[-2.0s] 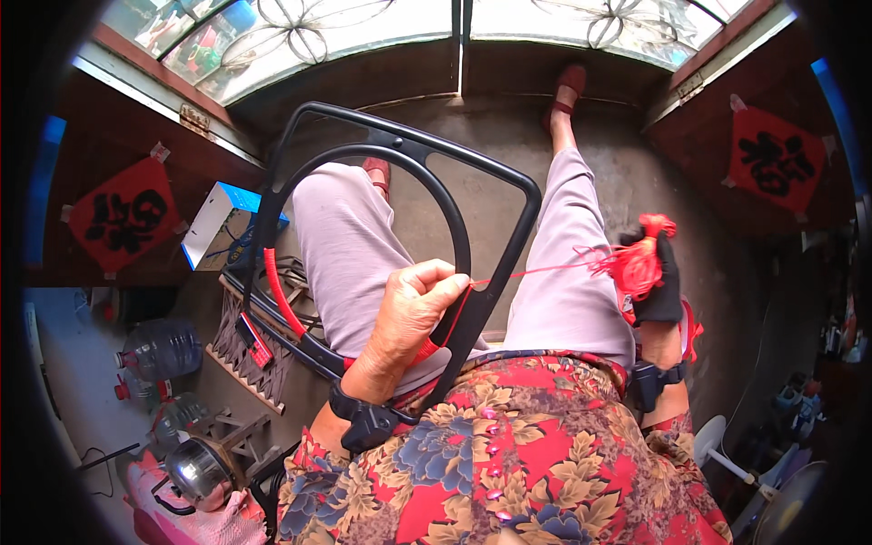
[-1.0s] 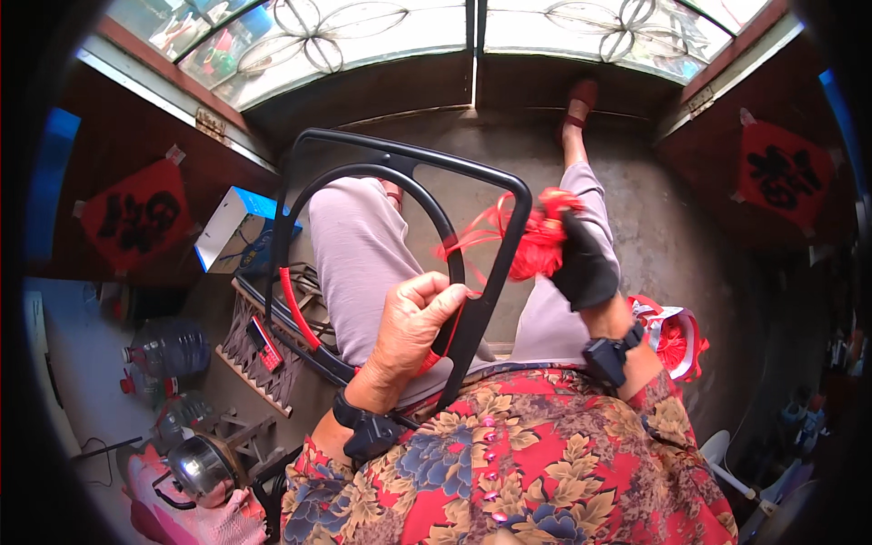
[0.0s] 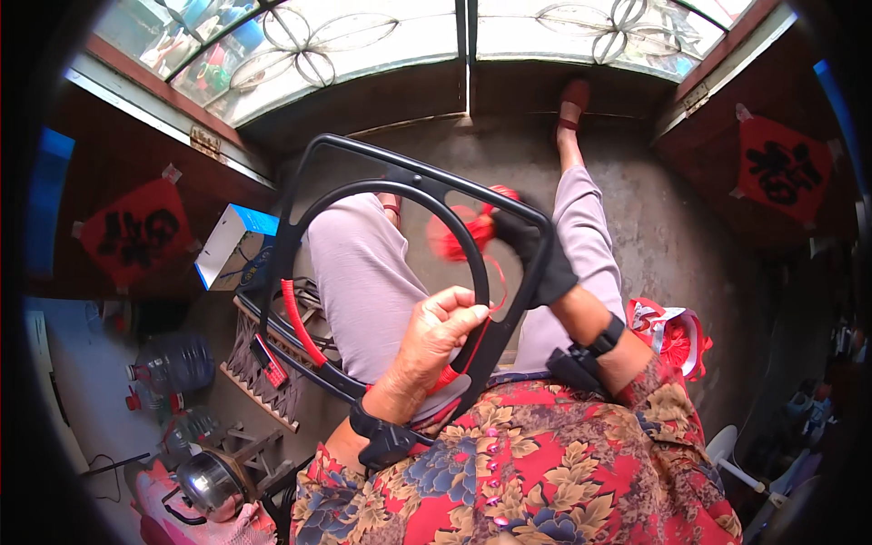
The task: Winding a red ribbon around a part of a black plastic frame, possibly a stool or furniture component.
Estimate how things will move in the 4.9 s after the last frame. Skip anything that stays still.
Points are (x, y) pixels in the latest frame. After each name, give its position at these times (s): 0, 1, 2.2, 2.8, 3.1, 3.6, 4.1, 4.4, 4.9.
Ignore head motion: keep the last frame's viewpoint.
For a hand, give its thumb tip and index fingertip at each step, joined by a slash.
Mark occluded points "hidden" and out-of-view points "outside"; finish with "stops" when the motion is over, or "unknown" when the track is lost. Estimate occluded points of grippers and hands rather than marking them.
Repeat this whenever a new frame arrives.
black plastic frame with inner ring: (396, 283) (378, 297) (408, 283) (398, 286) (416, 280) (415, 280) (400, 285) (407, 282) (415, 277)
bundle of red ribbon: (466, 229) (676, 305) (524, 250) (625, 283) (463, 250) (521, 275) (654, 303) (572, 245) (515, 290)
left hand: (481, 310)/(480, 304) (449, 297)/(452, 297) (485, 306)/(488, 312) (467, 297)/(469, 296) (490, 308)/(492, 305) (495, 310)/(501, 312) (470, 297)/(475, 295) (478, 299)/(479, 299) (492, 311)/(497, 296)
right hand: (499, 225)/(494, 206) (699, 269)/(689, 265) (562, 240)/(547, 221) (640, 253)/(630, 244) (501, 231)/(489, 212) (531, 260)/(515, 242) (673, 266)/(666, 283) (579, 232)/(573, 222) (515, 230)/(461, 228)

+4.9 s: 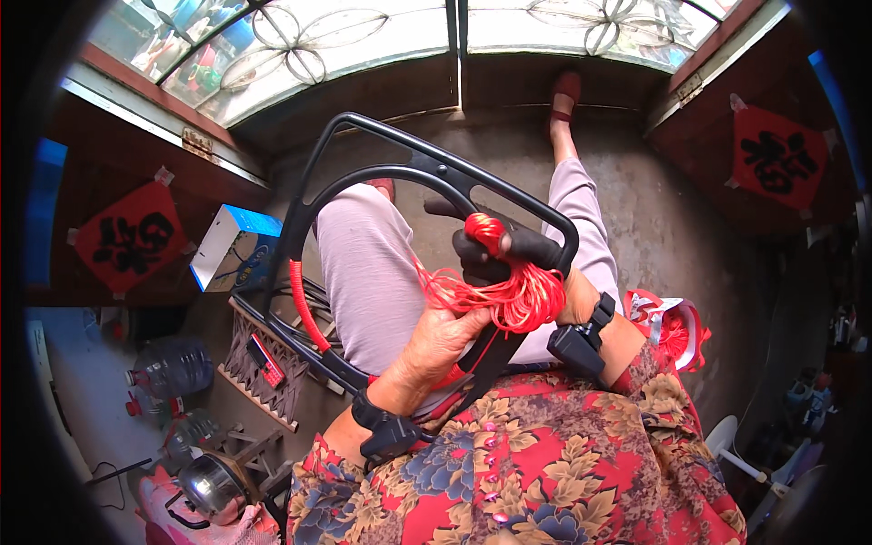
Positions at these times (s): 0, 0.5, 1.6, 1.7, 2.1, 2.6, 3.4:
black plastic frame with inner ring: (410, 271) (381, 289) (414, 276) (412, 275) (402, 279) (404, 274) (413, 274)
bundle of red ribbon: (511, 282) (616, 287) (518, 279) (525, 265) (626, 321) (655, 247) (517, 285)
left hand: (488, 304)/(493, 289) (457, 302)/(463, 302) (488, 305)/(497, 306) (487, 300)/(493, 306) (473, 291)/(479, 293) (479, 297)/(479, 298) (498, 309)/(503, 301)
right hand: (510, 221)/(455, 220) (641, 249)/(619, 248) (538, 262)/(504, 241) (566, 267)/(544, 239) (645, 292)/(621, 291) (682, 226)/(661, 221) (514, 243)/(465, 227)

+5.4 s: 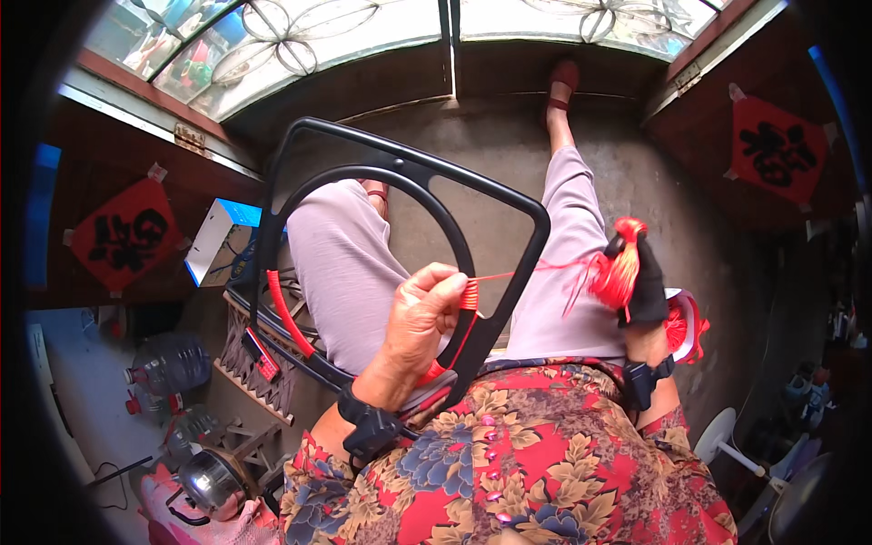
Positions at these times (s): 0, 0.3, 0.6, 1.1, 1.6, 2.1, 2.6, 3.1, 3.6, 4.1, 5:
bundle of red ribbon: (617, 270) (645, 238) (461, 221) (489, 272) (634, 279) (427, 233) (509, 276) (615, 288) (413, 240) (504, 261) (550, 286)
left hand: (457, 275)/(463, 275) (460, 280)/(465, 281) (479, 288)/(488, 285) (468, 290)/(471, 270) (447, 283)/(454, 285) (467, 287)/(473, 289) (466, 287)/(475, 284) (453, 281)/(460, 283) (468, 286)/(478, 285) (467, 285)/(479, 286) (467, 291)/(472, 300)
right hand: (653, 257)/(632, 252) (654, 215)/(641, 210) (492, 222)/(483, 192) (488, 252)/(446, 234) (643, 272)/(631, 252) (476, 269)/(465, 201) (510, 246)/(485, 236) (629, 277)/(613, 255) (465, 251)/(450, 207) (503, 264)/(497, 231) (520, 292)/(523, 291)

